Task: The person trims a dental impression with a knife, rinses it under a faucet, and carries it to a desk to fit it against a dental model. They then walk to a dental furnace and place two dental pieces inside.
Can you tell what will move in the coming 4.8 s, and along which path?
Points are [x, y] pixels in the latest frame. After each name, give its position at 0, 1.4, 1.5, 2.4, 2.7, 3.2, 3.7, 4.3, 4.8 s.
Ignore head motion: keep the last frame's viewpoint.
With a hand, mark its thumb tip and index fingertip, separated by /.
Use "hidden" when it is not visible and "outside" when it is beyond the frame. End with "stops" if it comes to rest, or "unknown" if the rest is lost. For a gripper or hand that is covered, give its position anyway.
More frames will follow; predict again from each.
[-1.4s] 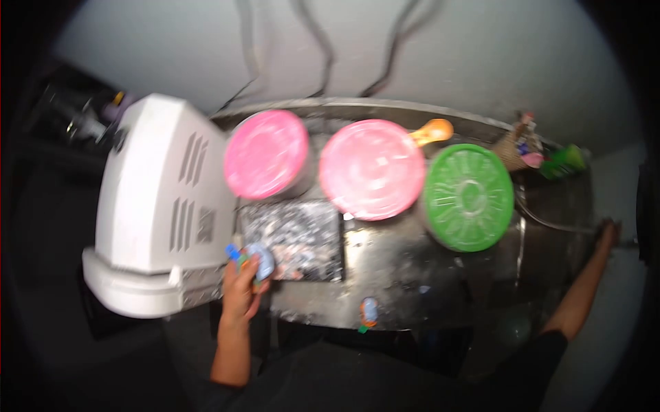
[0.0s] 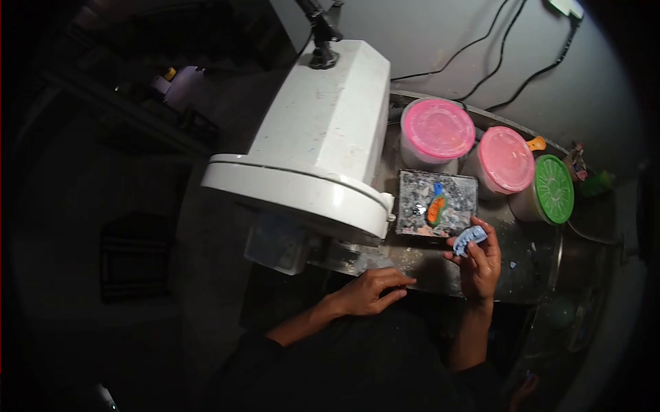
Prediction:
light blue dental cast: [469, 239] [280, 237] [275, 230] [264, 214] [267, 214] [267, 215] [258, 215] [260, 223] [263, 220]
left hand: [403, 294]/[415, 281] [280, 158]/[284, 165] [281, 156]/[284, 163] [267, 219]/[231, 195] [268, 218]/[234, 192] [265, 215]/[236, 190] [240, 216]/[228, 204] [255, 227]/[249, 227] [256, 222]/[254, 222]
right hand: [473, 239]/[470, 220] [282, 253]/[280, 244] [279, 247]/[275, 237] [277, 225]/[274, 218] [276, 222]/[274, 218] [264, 225]/[270, 225] [247, 217]/[261, 227] [272, 229]/[267, 222] [271, 227]/[268, 214]

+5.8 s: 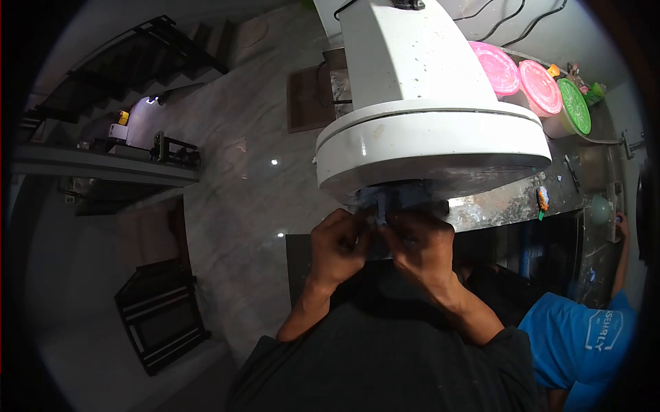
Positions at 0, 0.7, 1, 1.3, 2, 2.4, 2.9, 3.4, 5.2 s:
light blue dental cast: [381, 212] [382, 206] [385, 197] [386, 195] [384, 195] [379, 196] [414, 219] [448, 242] hidden
left hand: [368, 227]/[371, 212] [369, 216]/[363, 206] [373, 201]/[362, 207] [373, 197]/[363, 209] [372, 197]/[363, 209] [366, 195]/[352, 216] [330, 135]/[339, 135] [321, 151]/[329, 144] [434, 264]/[431, 267]
right hand: [387, 229]/[394, 216] [397, 218]/[402, 208] [399, 209]/[402, 203] [407, 206]/[404, 201] [403, 204]/[401, 200] [395, 207]/[398, 203] [416, 227]/[416, 214] [454, 257]/[455, 234] [632, 149]/[633, 152]

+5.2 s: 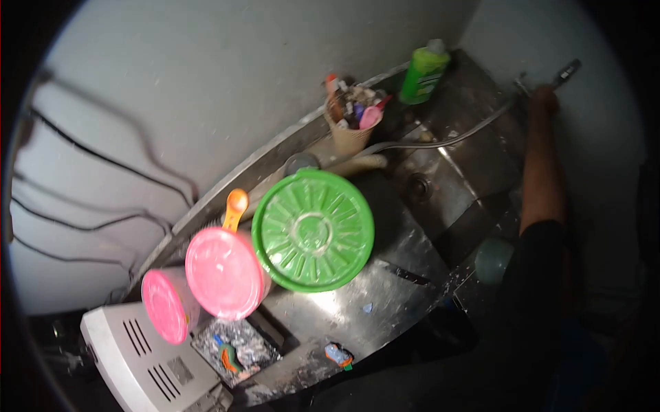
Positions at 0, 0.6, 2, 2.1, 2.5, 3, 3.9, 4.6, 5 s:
dental impression tray with blue handle: [228, 355] [228, 355] [228, 355] [228, 355] [228, 355] [228, 355] [228, 357] [219, 356] [241, 395]
dark-handled knife: [405, 273] [405, 273] [405, 273] [405, 273] [405, 273] [405, 273] [405, 271] [375, 119] hidden
metal faucet handle: [536, 91] hidden [519, 82] stops
left hand: outside/[275, 411] outside [253, 407]/[255, 406] [251, 406]/[254, 406] [245, 402]/[248, 403] [243, 404]/[244, 400] [236, 376]/[212, 373] [208, 375]/[212, 363] [233, 411]/[233, 397]
right hand: [541, 90]/[545, 93] [512, 106]/[508, 105] [471, 135]/[469, 131] [471, 134]/[469, 129] [466, 134]/[461, 132] [544, 112]/[539, 107] [399, 285]/[407, 271] [375, 128]/[385, 113] [355, 116]/[334, 95]

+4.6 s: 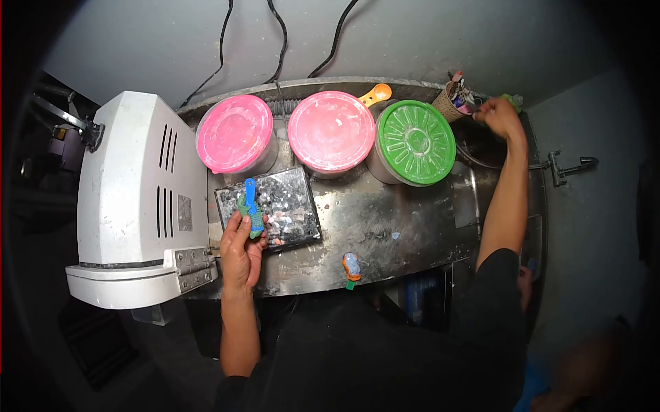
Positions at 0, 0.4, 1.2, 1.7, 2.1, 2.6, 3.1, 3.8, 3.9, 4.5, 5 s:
light blue dental cast: hidden hidden hidden [181, 374] [151, 389] outside hidden hidden hidden hidden outside
dental impression tray with blue handle: [252, 211] [246, 267] [218, 313] [173, 357] [166, 397] outside outside outside outside outside outside
left hand: [245, 217]/[252, 209] [242, 275]/[245, 261] [225, 321]/[223, 310] [174, 363]/[169, 359] [154, 398]/[154, 396] outside outside outside outside outside outside
right hand: [477, 114]/[483, 111] [466, 101]/[459, 83] [393, 237]/[399, 232] [184, 381]/[182, 374] [155, 394]/[154, 392] outside outside outside outside outside outside

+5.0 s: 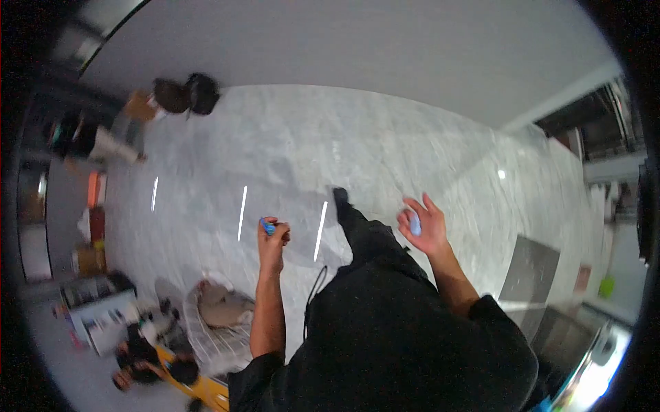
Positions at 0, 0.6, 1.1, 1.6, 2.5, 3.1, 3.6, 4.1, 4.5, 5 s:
light blue dental cast: [415, 222] [292, 58] [237, 30] [174, 34] [79, 130] [65, 156] [63, 161] [50, 170] [51, 166] hidden
dental impression tray with blue handle: [269, 228] [226, 93] [204, 52] [147, 63] [70, 152] [64, 160] [62, 167] [57, 178] stops
dark gray door with sign: hidden hidden hidden hidden [48, 138] [48, 138] [48, 138] [51, 158] [50, 162] [47, 158]
left hand: [285, 225]/[278, 222] [243, 91]/[241, 89] [216, 48]/[217, 46] [152, 51]/[155, 54] [73, 146]/[72, 148] [64, 157]/[65, 157] [62, 164]/[63, 164] [57, 174]/[58, 176] [61, 169]/[61, 172] [59, 163]/[60, 163]
right hand: [426, 195]/[405, 199] [315, 34]/[282, 34] [257, 13]/[236, 15] [179, 23]/[165, 35] [81, 119]/[77, 128] [64, 150]/[65, 155] [62, 161]/[63, 163] [48, 174]/[49, 171] stops

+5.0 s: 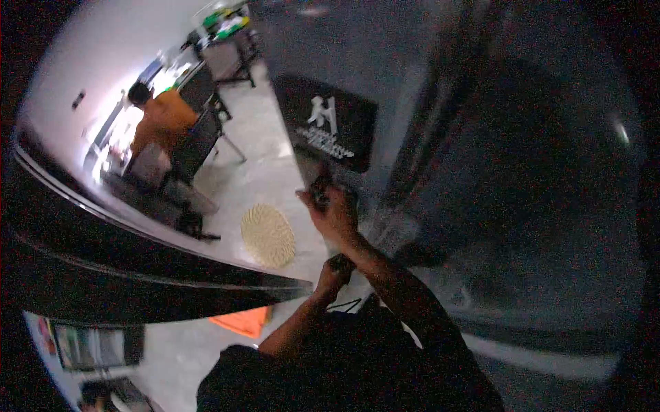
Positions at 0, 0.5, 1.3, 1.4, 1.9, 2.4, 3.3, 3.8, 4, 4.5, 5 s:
light blue dental cast: hidden hidden hidden [224, 345] [209, 320] [248, 283] [327, 211] [371, 111] [377, 88] [360, 61] [328, 53]
dental impression tray with blue handle: [292, 268] [299, 238] [273, 306] [257, 311] [194, 282] [226, 220] [328, 159] [364, 104] [373, 87] [356, 62] [329, 54]
dark gray door with sign: [397, 144] [439, 190] [272, 387] [253, 405] [203, 403] [215, 379] hidden hidden hidden hidden hidden
left hand: [352, 264]/[352, 267] [310, 227]/[310, 234] [268, 315]/[267, 314] [252, 320]/[251, 320] [182, 288]/[191, 281] [223, 229]/[224, 226] [324, 162]/[328, 164] [366, 104]/[365, 107] [375, 87]/[373, 89] [362, 61]/[359, 62] [330, 53]/[330, 54]
right hand: [299, 193]/[313, 195] [322, 234]/[334, 214] [232, 336]/[250, 340] [232, 346]/[241, 348] [217, 330]/[223, 328] [215, 351]/[213, 360] [339, 204]/[339, 206] [373, 104]/[370, 106] [378, 86]/[374, 87] [368, 64]/[364, 68] [335, 50]/[334, 54]

